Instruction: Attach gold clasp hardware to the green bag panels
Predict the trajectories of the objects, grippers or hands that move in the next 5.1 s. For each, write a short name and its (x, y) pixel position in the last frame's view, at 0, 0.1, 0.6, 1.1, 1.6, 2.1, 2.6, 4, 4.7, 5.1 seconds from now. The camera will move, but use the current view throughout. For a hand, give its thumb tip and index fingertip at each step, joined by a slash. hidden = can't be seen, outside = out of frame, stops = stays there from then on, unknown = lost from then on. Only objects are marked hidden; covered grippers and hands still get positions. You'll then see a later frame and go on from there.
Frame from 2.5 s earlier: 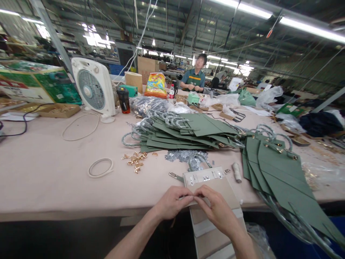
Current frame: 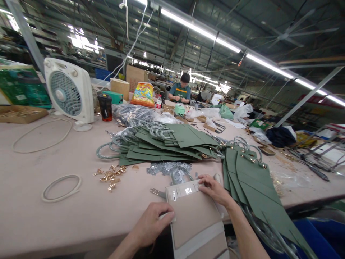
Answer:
green bag panel with beige backing: (196, 223) (196, 222) (197, 226) (186, 243) (186, 243) (186, 243) (186, 243) (186, 243) (186, 243) (191, 231)
long strip of tape: (171, 219) (171, 219) (173, 214) (170, 217) (150, 255) (154, 251) (154, 250) (169, 223) (159, 237) (159, 245)
left hand: (173, 213)/(174, 222) (174, 214)/(174, 222) (174, 212)/(178, 210) (168, 221)/(172, 190) (166, 224)/(175, 198) (174, 221)/(177, 224) (171, 216)/(170, 223) (173, 216)/(174, 223) (169, 208)/(172, 212) (168, 206)/(172, 209)
right hand: (200, 188)/(199, 184) (200, 187)/(198, 178) (200, 182)/(199, 181) (189, 205)/(187, 195) (173, 220)/(168, 218) (178, 220)/(176, 223) (177, 221)/(173, 225) (188, 189)/(188, 190) (189, 183)/(186, 182) (193, 185)/(187, 179)

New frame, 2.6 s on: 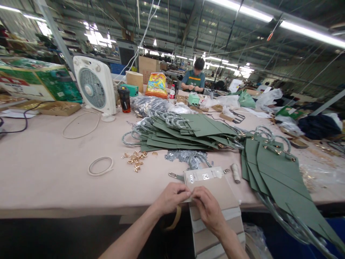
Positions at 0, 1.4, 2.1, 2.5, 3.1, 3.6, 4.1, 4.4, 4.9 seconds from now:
green bag panel with beige backing: (213, 214) (213, 214) (213, 214) (213, 206) (212, 211) (210, 209) stops
long strip of tape: (177, 219) (189, 200) (181, 210) (181, 216) (179, 222) (179, 221) (180, 224) (179, 228) (178, 218)
left hand: (191, 195)/(189, 201) (192, 195)/(193, 201) (189, 187)/(191, 192) (188, 186)/(191, 189) (190, 192)/(191, 178) (186, 198)/(191, 177) (187, 198)/(196, 193) (191, 196)/(194, 200) (188, 191)/(190, 194)
right hand: (196, 199)/(193, 202) (205, 174)/(205, 176) (206, 169)/(203, 169) (210, 172)/(204, 166) (218, 173)/(217, 167) (192, 195)/(187, 191) (193, 194)/(190, 196) (195, 195)/(193, 198) (205, 192)/(203, 193)

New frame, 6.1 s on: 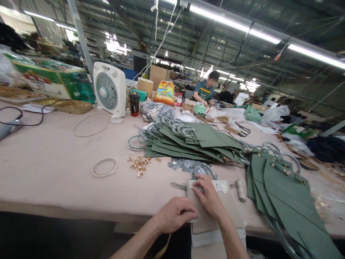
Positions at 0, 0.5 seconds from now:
right hand: (195, 187)/(194, 187) (194, 181)/(193, 179)

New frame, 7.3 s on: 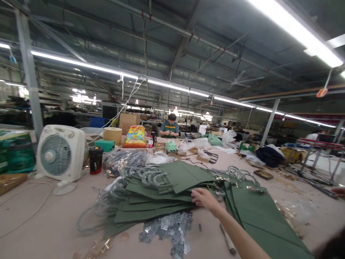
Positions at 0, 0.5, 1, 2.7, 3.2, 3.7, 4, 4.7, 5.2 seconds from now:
green bag panel with handles: (186, 176) (184, 174) (178, 186) outside outside outside outside stops
right hand: (192, 190)/(193, 192) (182, 182)/(185, 189) (194, 198)/(196, 198) unknown

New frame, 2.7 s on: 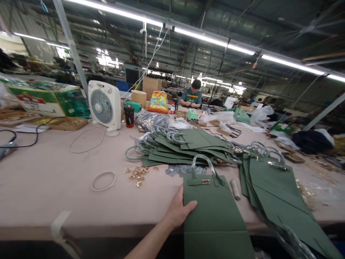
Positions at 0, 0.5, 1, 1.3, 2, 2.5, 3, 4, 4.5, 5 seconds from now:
green bag panel with handles: (213, 216) (204, 212) (201, 214) (205, 214) stops
small gold clasp: hidden hidden hidden hidden hidden (173, 186) (193, 191) stops
left hand: (196, 203)/(191, 184) (192, 206)/(186, 183) (188, 204)/(185, 187) (160, 194)/(161, 184) (144, 189)/(148, 187) (172, 189)/(174, 190) (192, 190)/(193, 191) (193, 192)/(193, 188) stops

